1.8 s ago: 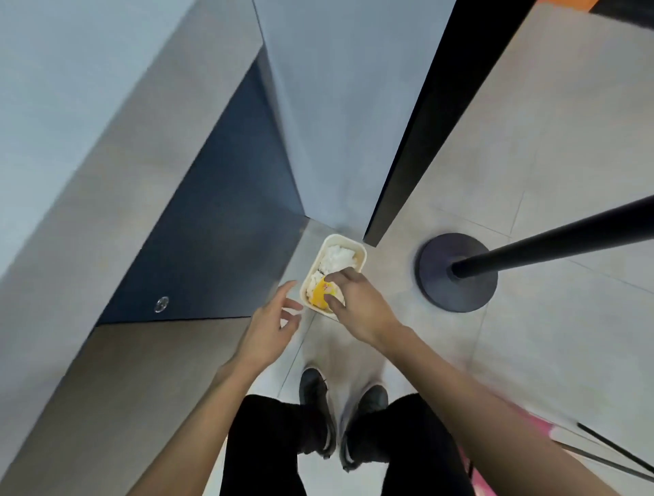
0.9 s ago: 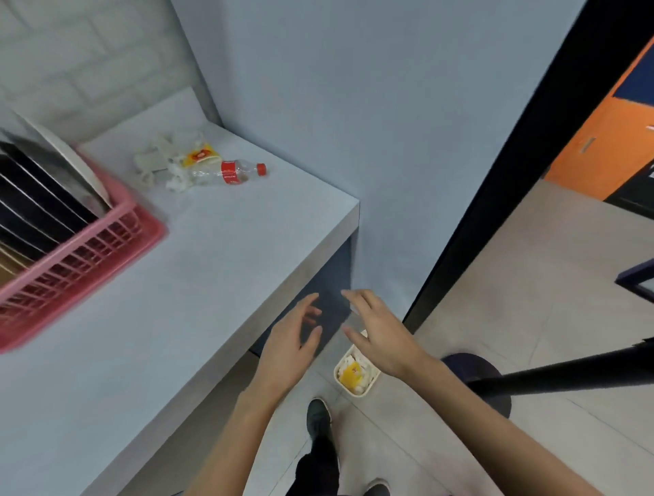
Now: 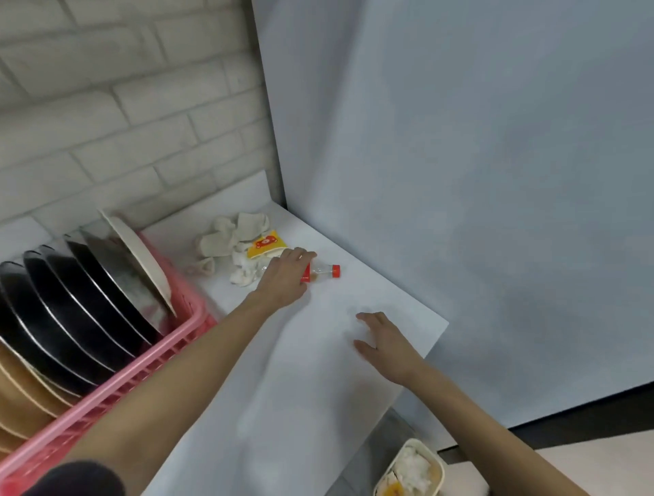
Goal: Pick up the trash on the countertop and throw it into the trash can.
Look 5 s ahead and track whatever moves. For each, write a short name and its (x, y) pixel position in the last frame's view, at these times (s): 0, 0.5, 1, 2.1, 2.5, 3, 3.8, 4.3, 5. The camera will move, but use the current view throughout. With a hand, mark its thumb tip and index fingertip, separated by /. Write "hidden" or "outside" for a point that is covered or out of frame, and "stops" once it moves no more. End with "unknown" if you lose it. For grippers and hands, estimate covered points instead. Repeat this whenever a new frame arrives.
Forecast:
clear Coca-Cola bottle: (306, 273) (302, 292) (289, 325) (294, 333) (341, 362) outside outside (413, 477) (411, 470)
small crumpled white tissue: (242, 276) (242, 276) (242, 276) (334, 274) (421, 347) (498, 490) outside outside outside
left hand: (300, 283)/(312, 255) (311, 306)/(302, 281) (300, 332)/(283, 308) (305, 338)/(292, 314) (359, 372)/(342, 342) outside/(452, 487) outside/(403, 482) (424, 484)/(411, 467) (409, 484)/(406, 464)
right hand: (356, 339)/(358, 314) (356, 311)/(353, 293) (263, 282)/(251, 275) (321, 282)/(314, 270) (410, 346)/(409, 343) outside/(496, 490) outside outside outside

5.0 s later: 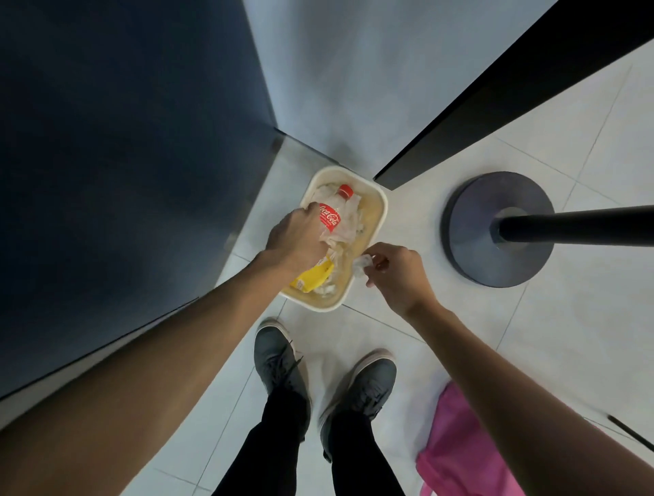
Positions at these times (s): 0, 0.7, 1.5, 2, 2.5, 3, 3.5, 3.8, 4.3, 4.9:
left hand: (323, 241)/(314, 213) (267, 366)/(273, 345) unknown
right hand: (373, 265)/(363, 263) (359, 316)/(353, 286) unknown

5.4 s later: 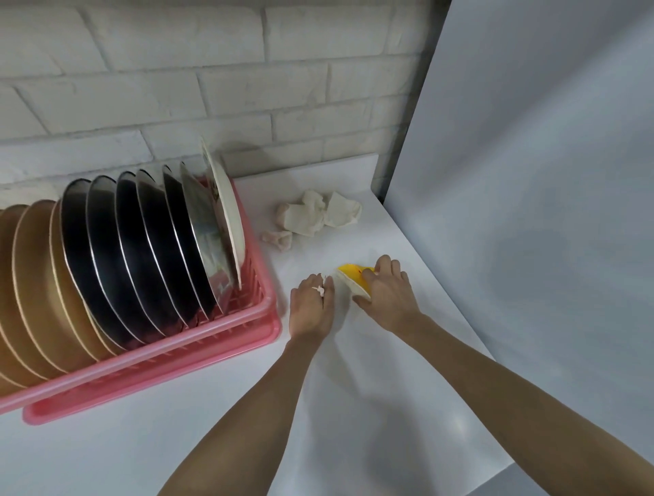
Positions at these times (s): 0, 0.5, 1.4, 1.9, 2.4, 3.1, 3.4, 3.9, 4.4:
crumpled white tissue: (320, 288) (319, 281) (343, 396) outside outside outside outside outside hidden
flattened yellow paper cup: (356, 277) (351, 279) (408, 436) outside outside outside outside outside outside
left hand: (324, 277)/(327, 293) (322, 281)/(321, 289) (355, 399)/(351, 420) outside outside outside outside outside outside
right hand: (354, 295)/(368, 278) (361, 297)/(365, 273) (422, 461)/(408, 421) outside outside outside outside outside outside

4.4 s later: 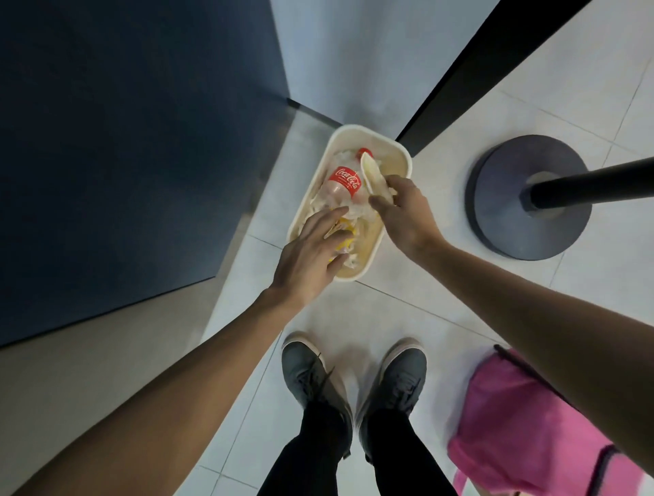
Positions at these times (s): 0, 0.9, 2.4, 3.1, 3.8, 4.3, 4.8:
flattened yellow paper cup: (375, 179) (364, 167) stops
left hand: (344, 255)/(349, 238) (327, 299)/(342, 282) unknown
right hand: (371, 194)/(373, 180) (391, 312)/(379, 267) unknown

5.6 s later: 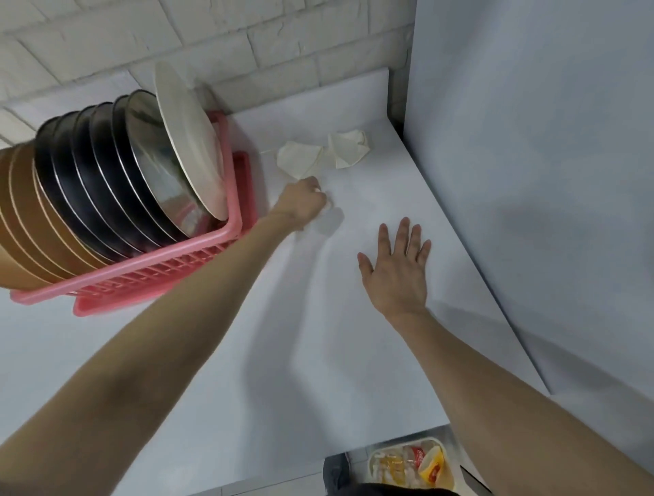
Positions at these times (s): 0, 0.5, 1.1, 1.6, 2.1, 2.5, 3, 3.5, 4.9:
twisted off-white tissue: (322, 196) (309, 258) (307, 240) (309, 241) (309, 240) (311, 262) (329, 433) outside (406, 494)
flattened white paper cup: (348, 148) (348, 148) (348, 148) (339, 147) (355, 187) (377, 249) (412, 475) outside outside
left hand: (319, 199)/(322, 199) (319, 253)/(305, 273) (307, 236)/(307, 241) (310, 236)/(310, 245) (312, 233)/(312, 243) (309, 246)/(310, 270) (327, 428)/(332, 449) outside outside/(407, 492)
right hand: (365, 254)/(388, 226) (380, 242)/(386, 221) (343, 177)/(350, 137) (332, 158)/(339, 129) (356, 192)/(362, 189) (371, 244)/(396, 224) (424, 485)/(437, 464) outside outside

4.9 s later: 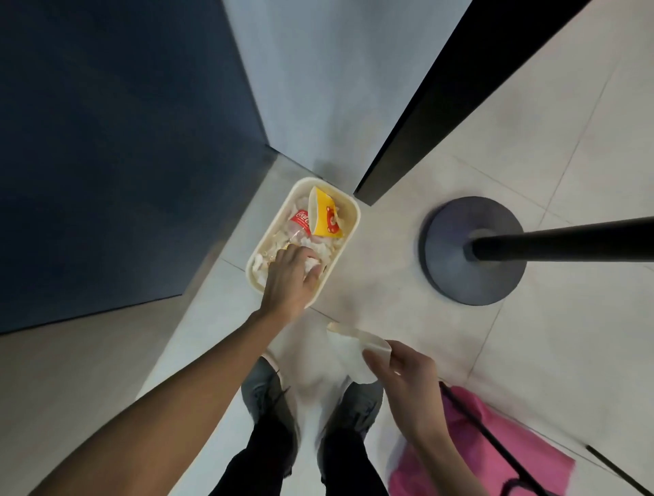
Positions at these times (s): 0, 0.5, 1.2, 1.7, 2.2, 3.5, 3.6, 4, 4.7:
flattened white paper cup: (358, 351) (345, 269) (327, 225) stops
left hand: (317, 270)/(311, 262) (309, 301)/(311, 273) (269, 310)/(270, 280) (254, 372)/(271, 342) unknown
right hand: (365, 355)/(362, 361) (357, 278)/(354, 277) (323, 261)/(330, 246) (334, 347)/(318, 350) unknown

